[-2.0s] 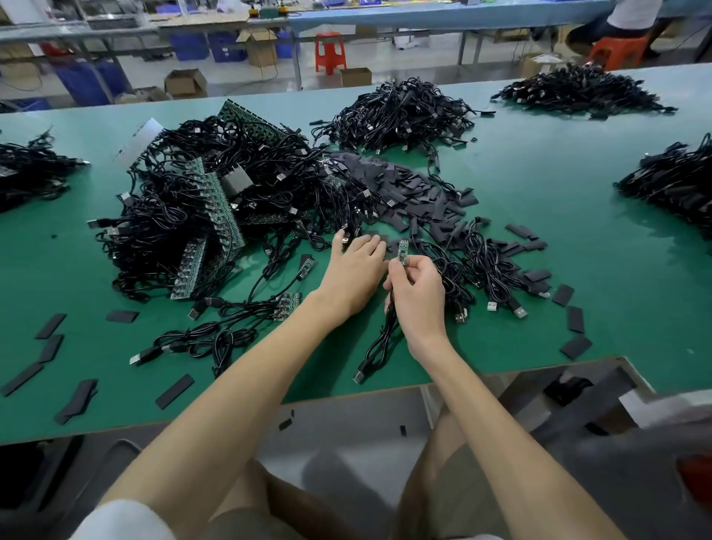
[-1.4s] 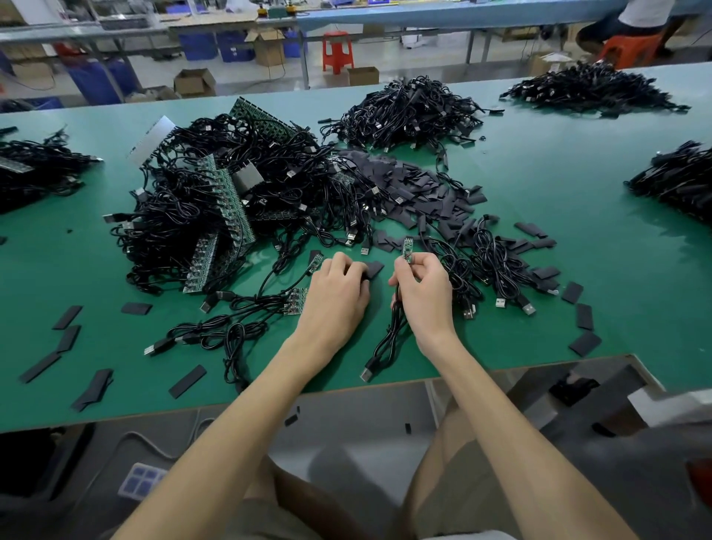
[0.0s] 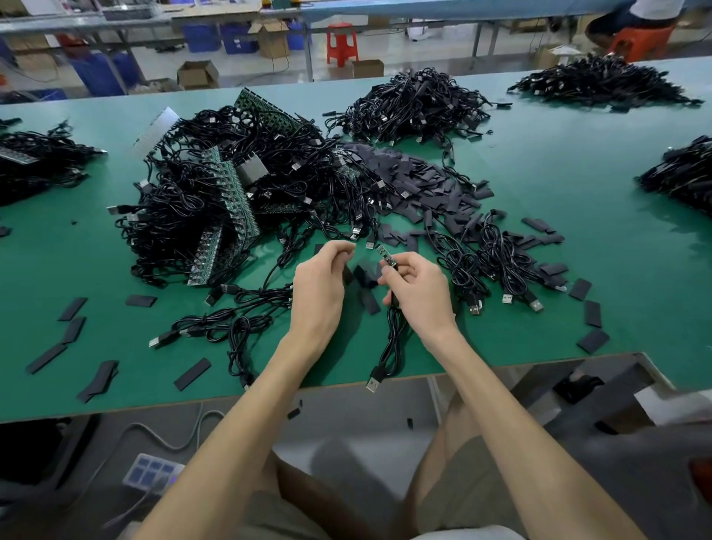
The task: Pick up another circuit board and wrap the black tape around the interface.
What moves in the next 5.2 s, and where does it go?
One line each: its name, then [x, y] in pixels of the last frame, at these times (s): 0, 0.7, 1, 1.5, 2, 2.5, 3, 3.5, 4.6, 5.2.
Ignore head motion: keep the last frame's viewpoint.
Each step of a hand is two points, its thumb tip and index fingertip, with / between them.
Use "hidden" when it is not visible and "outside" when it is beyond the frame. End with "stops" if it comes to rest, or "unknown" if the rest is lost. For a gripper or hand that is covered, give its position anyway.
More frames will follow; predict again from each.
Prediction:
black USB cable with small circuit board: [395, 328] [394, 335] [395, 338] [396, 342] [406, 338] stops
flat black tape sleeve: hidden [367, 259] [366, 258] [367, 260] [359, 259] [359, 262] [355, 265] [353, 267] [360, 272] [357, 276]
left hand: [342, 251]/[351, 248] [362, 259]/[367, 245] [366, 267]/[369, 246] [368, 270]/[368, 252] [366, 271]/[362, 255] [363, 273]/[362, 260] [355, 277]/[359, 261] [350, 278]/[359, 262] [367, 278]/[369, 264] [355, 278]/[366, 269]
right hand: [387, 267]/[384, 266] [375, 274]/[375, 268] [373, 274]/[369, 269] [367, 279]/[363, 275] [389, 262]/[378, 252] [392, 257]/[379, 252] [376, 268]/[371, 261] [375, 269]/[372, 265] [380, 271]/[383, 271] [378, 275]/[373, 274]

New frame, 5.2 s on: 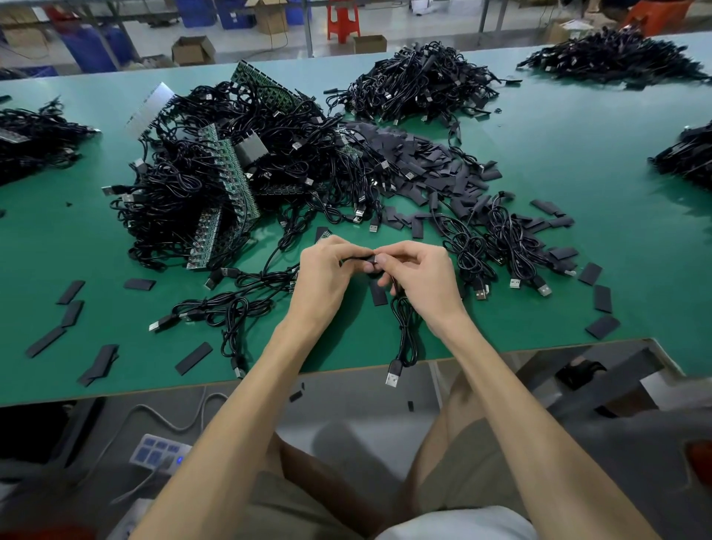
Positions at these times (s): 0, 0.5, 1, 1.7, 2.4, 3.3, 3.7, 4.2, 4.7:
black USB cable with small circuit board: [405, 322] [405, 323] [395, 325] [396, 325] [396, 324] [399, 329] [399, 329] [396, 327] [389, 325]
left hand: [359, 262]/[370, 253] [355, 263]/[373, 255] [357, 264]/[370, 254] [358, 265]/[371, 256] [360, 259]/[359, 242] [364, 261]/[363, 245] [366, 260]/[364, 247] [357, 244]/[357, 246] [348, 237]/[348, 240]
right hand: [382, 259]/[377, 258] [381, 259]/[383, 260] [383, 258]/[383, 261] [381, 261]/[383, 262] [387, 253]/[387, 256] [386, 261]/[389, 262] [387, 260]/[390, 260] [381, 263]/[387, 262] [362, 260]/[364, 276]

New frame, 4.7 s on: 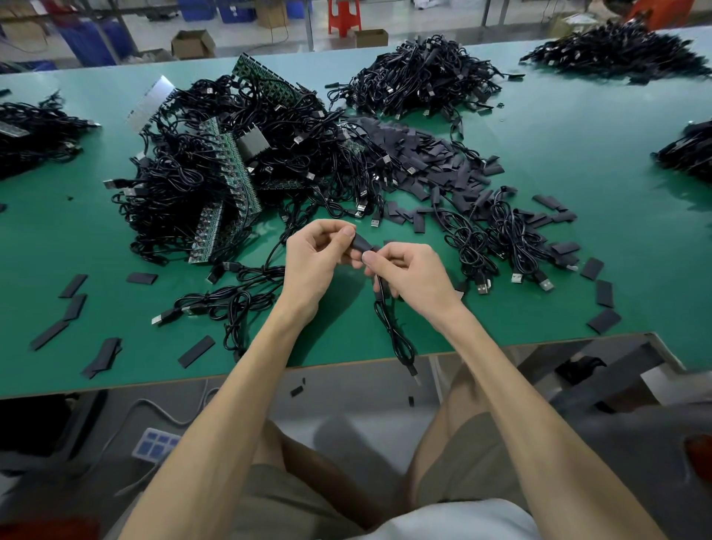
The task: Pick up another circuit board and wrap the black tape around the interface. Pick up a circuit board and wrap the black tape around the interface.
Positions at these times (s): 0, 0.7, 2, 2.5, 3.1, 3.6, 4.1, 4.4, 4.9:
black USB cable with small circuit board: [390, 318] [417, 297] hidden hidden hidden hidden hidden hidden hidden
black USB cable with small circuit board: [257, 274] [257, 274] [257, 274] [257, 274] [257, 274] [259, 271] [270, 263] stops
left hand: [350, 231]/[350, 234] [374, 230]/[379, 264] [358, 229]/[369, 223] [351, 250]/[359, 241] [334, 251]/[345, 231] [332, 245]/[333, 240] [342, 240]/[348, 239] stops
right hand: [364, 254]/[366, 270] [403, 228]/[395, 249] [390, 244]/[386, 242] [376, 263]/[377, 252] [390, 244]/[394, 244] [381, 253]/[380, 246] [395, 239]/[391, 245] [394, 240]/[390, 246] [384, 242]/[385, 247]

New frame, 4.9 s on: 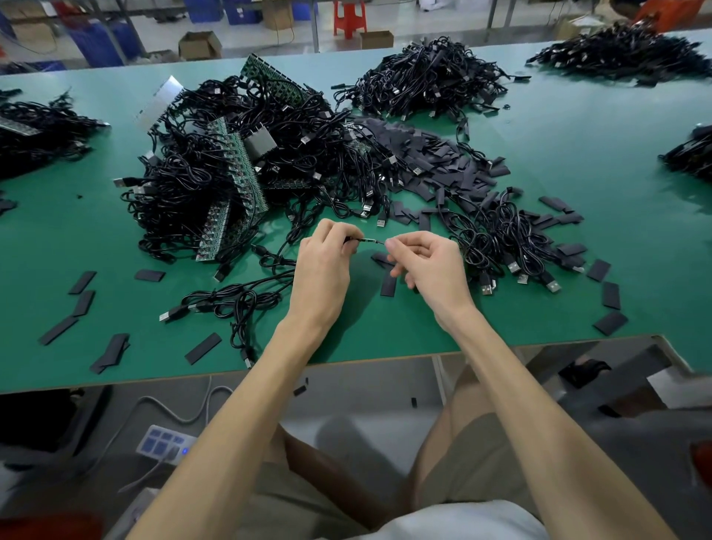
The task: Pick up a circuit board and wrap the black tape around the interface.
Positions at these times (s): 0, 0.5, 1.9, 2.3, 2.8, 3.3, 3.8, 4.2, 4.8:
flat black tape sleeve: hidden [395, 238] [404, 240] [407, 245] [406, 247] [397, 252] stops
left hand: [350, 242]/[357, 238] [353, 242]/[358, 238] [353, 244]/[363, 236] [342, 249]/[362, 236] [339, 255]/[363, 240] [339, 255]/[362, 242] [365, 251]/[370, 243] [372, 250]/[372, 249] [364, 251]/[376, 245]
right hand: [390, 242]/[391, 247] [391, 243]/[386, 247] [396, 242]/[393, 233] [395, 247]/[393, 239] [393, 246]/[393, 242] [383, 255]/[383, 247] [380, 259]/[382, 247] [385, 256]/[382, 250] [386, 253]/[382, 249]

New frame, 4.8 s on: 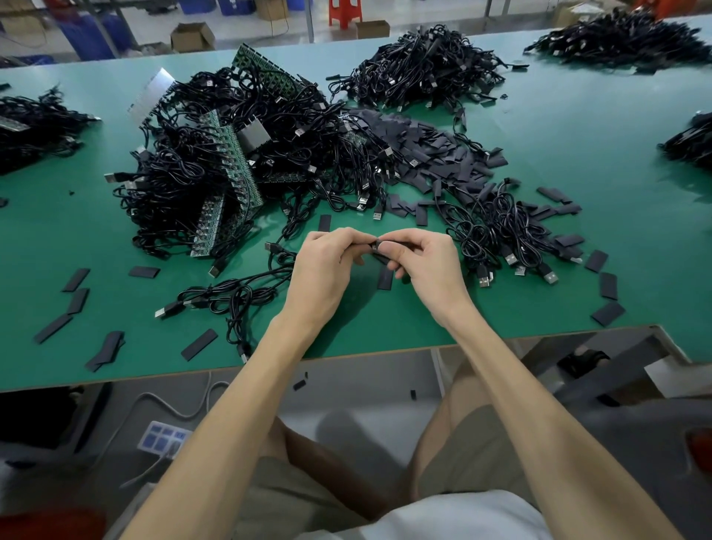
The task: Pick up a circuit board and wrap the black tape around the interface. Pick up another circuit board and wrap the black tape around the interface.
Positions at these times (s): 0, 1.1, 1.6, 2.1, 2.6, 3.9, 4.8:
black USB cable with small circuit board: [283, 257] [282, 256] [283, 256] [284, 257] [282, 257] [344, 233] hidden
flat black tape sleeve: [388, 245] [388, 243] [388, 244] [388, 246] [386, 244] [407, 222] hidden
left hand: [359, 244]/[371, 239] [354, 245]/[366, 240] [346, 248]/[365, 242] [344, 254]/[368, 243] [337, 256]/[363, 241] [335, 241]/[335, 231] [389, 198]/[402, 190]
right hand: [382, 247]/[377, 242] [378, 249]/[382, 242] [376, 251]/[379, 244] [377, 251]/[379, 245] [376, 250]/[379, 243] [422, 215]/[411, 220] [382, 241]/[389, 231]

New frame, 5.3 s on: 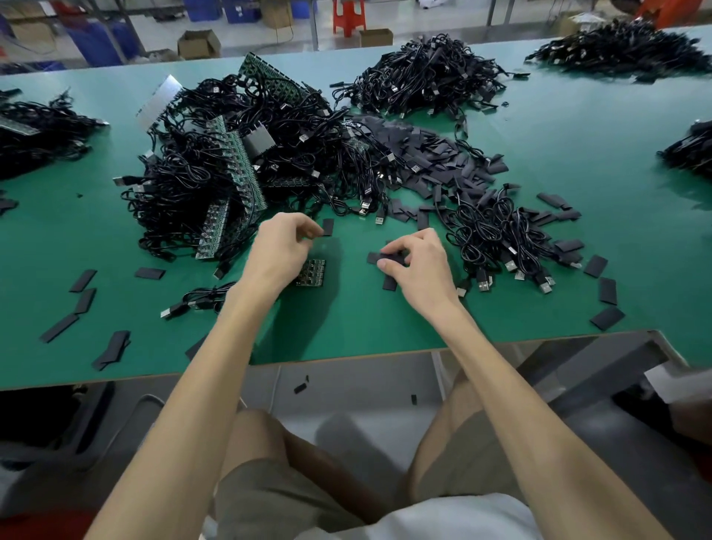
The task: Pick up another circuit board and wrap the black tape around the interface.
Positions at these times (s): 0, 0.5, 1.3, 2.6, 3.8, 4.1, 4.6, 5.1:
bunch of USB cables on joined circuit boards: [222, 297] [218, 296] [274, 283] [279, 283] [290, 282] [283, 280] [350, 310] [233, 290]
left hand: [304, 242]/[320, 233] [335, 275]/[326, 263] [364, 237]/[365, 240] [370, 252]/[369, 245] [361, 253]/[368, 250] [348, 219]/[352, 219] [419, 244]/[421, 248] [336, 248]/[336, 250]
right hand: [381, 261]/[385, 252] [387, 246]/[390, 240] [376, 243]/[373, 234] [375, 254]/[383, 260] [382, 257]/[390, 263] [375, 251]/[380, 253] [406, 264]/[394, 252] [387, 252]/[390, 235]

